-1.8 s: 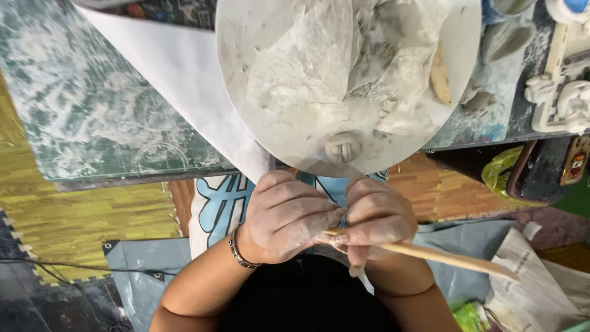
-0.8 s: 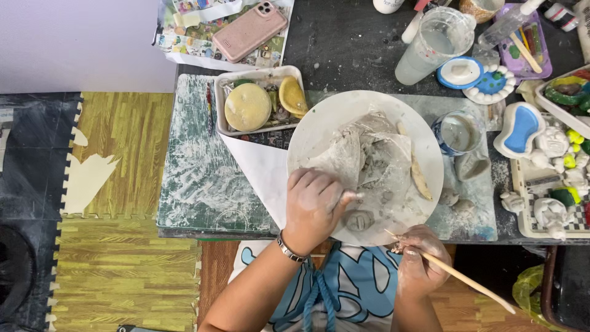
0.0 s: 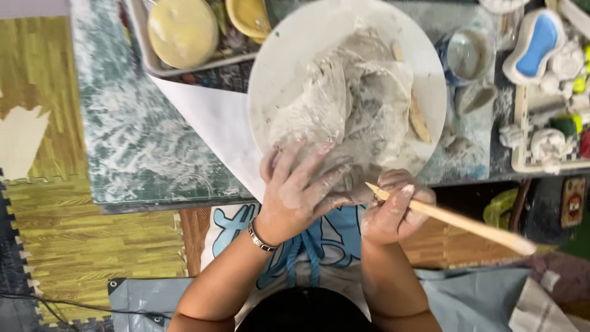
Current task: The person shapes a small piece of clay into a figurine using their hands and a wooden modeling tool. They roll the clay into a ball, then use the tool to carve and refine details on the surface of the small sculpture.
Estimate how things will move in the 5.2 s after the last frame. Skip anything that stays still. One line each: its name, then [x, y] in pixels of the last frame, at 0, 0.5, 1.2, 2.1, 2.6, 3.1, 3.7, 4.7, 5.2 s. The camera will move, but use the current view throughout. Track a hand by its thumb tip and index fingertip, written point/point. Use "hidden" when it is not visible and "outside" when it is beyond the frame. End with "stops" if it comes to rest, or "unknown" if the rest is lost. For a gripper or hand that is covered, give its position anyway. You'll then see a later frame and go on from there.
long wooden modeling tool: [447, 217] [430, 201] [423, 208] [413, 205] [412, 205] [411, 205] [411, 206] [410, 207] [415, 200]
left hand: [346, 203]/[343, 166] [348, 195]/[337, 169] stops
right hand: [406, 189]/[405, 189] [379, 176]/[380, 179] [383, 177]/[384, 178] [377, 177]/[380, 179] [380, 179]/[383, 184] [375, 179]/[379, 184] [379, 179]/[380, 186] [381, 183]/[384, 185] [384, 194]/[396, 181]

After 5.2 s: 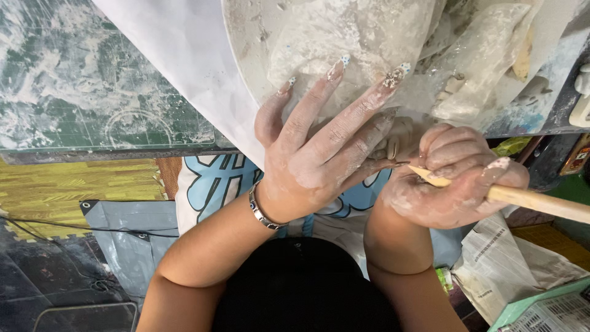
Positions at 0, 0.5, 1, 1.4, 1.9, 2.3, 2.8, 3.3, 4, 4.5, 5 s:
long wooden modeling tool: [507, 195] [512, 285] [532, 199] [521, 179] [505, 184] [502, 184] [500, 185] [498, 184] [496, 184] [549, 171] [498, 276]
left hand: [386, 159]/[384, 115] [373, 234]/[385, 206] [381, 201]/[352, 140] [381, 167]/[382, 124] [379, 161]/[382, 122] [377, 161]/[379, 123] [378, 160]/[381, 122] [376, 161]/[381, 121] [376, 160]/[381, 122] [378, 171]/[381, 121] [370, 238]/[356, 217]
right hand: [453, 175]/[474, 154] [408, 258]/[397, 225] [477, 165]/[468, 165] [471, 139]/[459, 143] [458, 136]/[455, 146] [459, 135]/[455, 144] [459, 142]/[455, 143] [457, 139]/[449, 144] [456, 138]/[446, 143] [511, 164]/[496, 153] [427, 303]/[398, 242]

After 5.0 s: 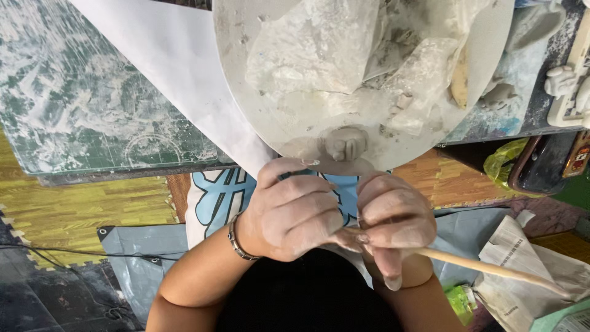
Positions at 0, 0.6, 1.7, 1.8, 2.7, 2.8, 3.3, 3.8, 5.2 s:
long wooden modeling tool: [456, 261] [380, 196] [363, 215] [358, 201] [473, 211] [474, 205] [465, 193] [452, 183] [444, 184]
left hand: [347, 234]/[334, 215] [319, 182]/[294, 124] [311, 150]/[303, 110] [313, 153]/[303, 111] [349, 169]/[349, 129] [349, 168]/[353, 130] stops
right hand: [396, 289]/[371, 236] [349, 187]/[379, 177] [334, 197]/[361, 200] [328, 191]/[362, 188] [436, 188]/[398, 172] [450, 175]/[405, 168] [432, 151]/[396, 162] [434, 151]/[399, 158] [426, 155]/[396, 161]

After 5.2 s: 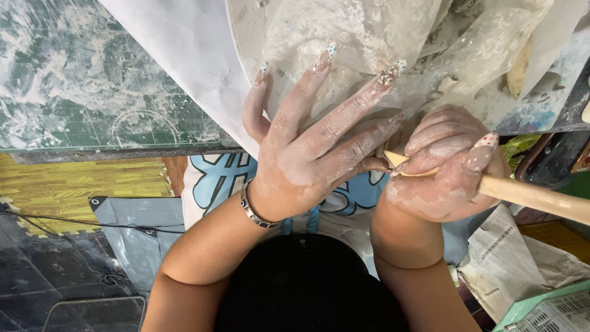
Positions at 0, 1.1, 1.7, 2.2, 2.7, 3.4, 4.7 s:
long wooden modeling tool: [498, 188] [518, 215] [415, 225] [390, 212] [406, 191] [409, 204] [530, 212]
left hand: [382, 166]/[391, 118] [383, 204]/[394, 142] [341, 212]/[323, 143] [362, 165]/[332, 83] [360, 163]/[337, 84] [360, 163]/[335, 84] [384, 161]/[383, 121]
right hand: [481, 153]/[435, 156] [411, 198]/[423, 192] [394, 212]/[405, 190] [365, 201]/[391, 191] [359, 180]/[403, 166] [367, 186]/[413, 181] [507, 202]/[497, 156]

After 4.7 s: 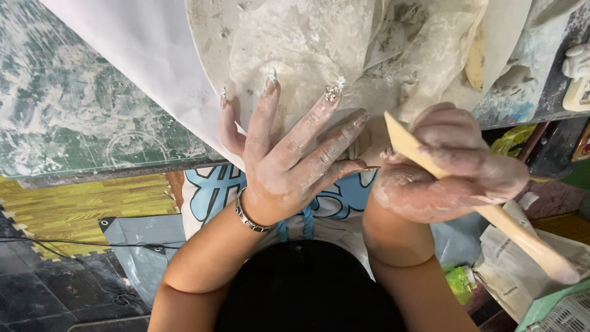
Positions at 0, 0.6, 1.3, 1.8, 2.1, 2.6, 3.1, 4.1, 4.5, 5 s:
long wooden modeling tool: [479, 203] [465, 208] [464, 210] [463, 206] [465, 207] [500, 220] [443, 255] [379, 219] [424, 238] [407, 237]
round white turntable: [356, 39] [356, 39] [356, 39] [356, 39] [356, 39] [356, 39] [356, 39] [361, 37] [384, 32] [376, 27]
left hand: [357, 165]/[349, 128] [352, 164]/[355, 125] [353, 164]/[353, 126] [352, 164]/[354, 127] [354, 162]/[357, 124] [360, 213]/[363, 151] [344, 236]/[328, 208] [281, 146]/[244, 72] [248, 118]/[211, 54] [262, 121]/[240, 67]
right hand: [458, 195]/[449, 153] [437, 177]/[420, 157] [418, 171]/[411, 163] [403, 162]/[406, 162] [396, 167]/[405, 171] [486, 222]/[422, 201] [421, 279]/[384, 229] [353, 207]/[375, 201] [396, 225]/[421, 222] [373, 219]/[408, 214]

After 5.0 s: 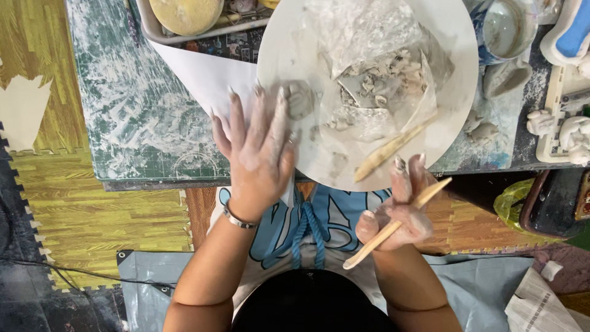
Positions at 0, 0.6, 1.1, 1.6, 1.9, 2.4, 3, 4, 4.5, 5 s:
long wooden modeling tool: [395, 223] [451, 210] [436, 180] [426, 176] [426, 178] [433, 185] [434, 183] [429, 181] [443, 183] [438, 240]
round white turntable: [367, 81] [363, 84] [355, 91] stops
left hand: [289, 141]/[278, 103] [345, 184]/[329, 141] [356, 182]/[349, 150] [356, 180]/[350, 151] [356, 180]/[351, 151] [357, 180]/[350, 148] [356, 180]/[350, 148] [354, 179]/[351, 148] [357, 181]/[350, 149] [347, 220]/[346, 215]
right hand: [369, 210]/[396, 206] [438, 208]/[416, 177] [421, 169]/[387, 164] [410, 166]/[383, 164] [416, 168]/[382, 167] [430, 176]/[388, 174] [438, 176]/[387, 170] [418, 164]/[383, 176] [447, 181]/[398, 178] [430, 267]/[375, 230]

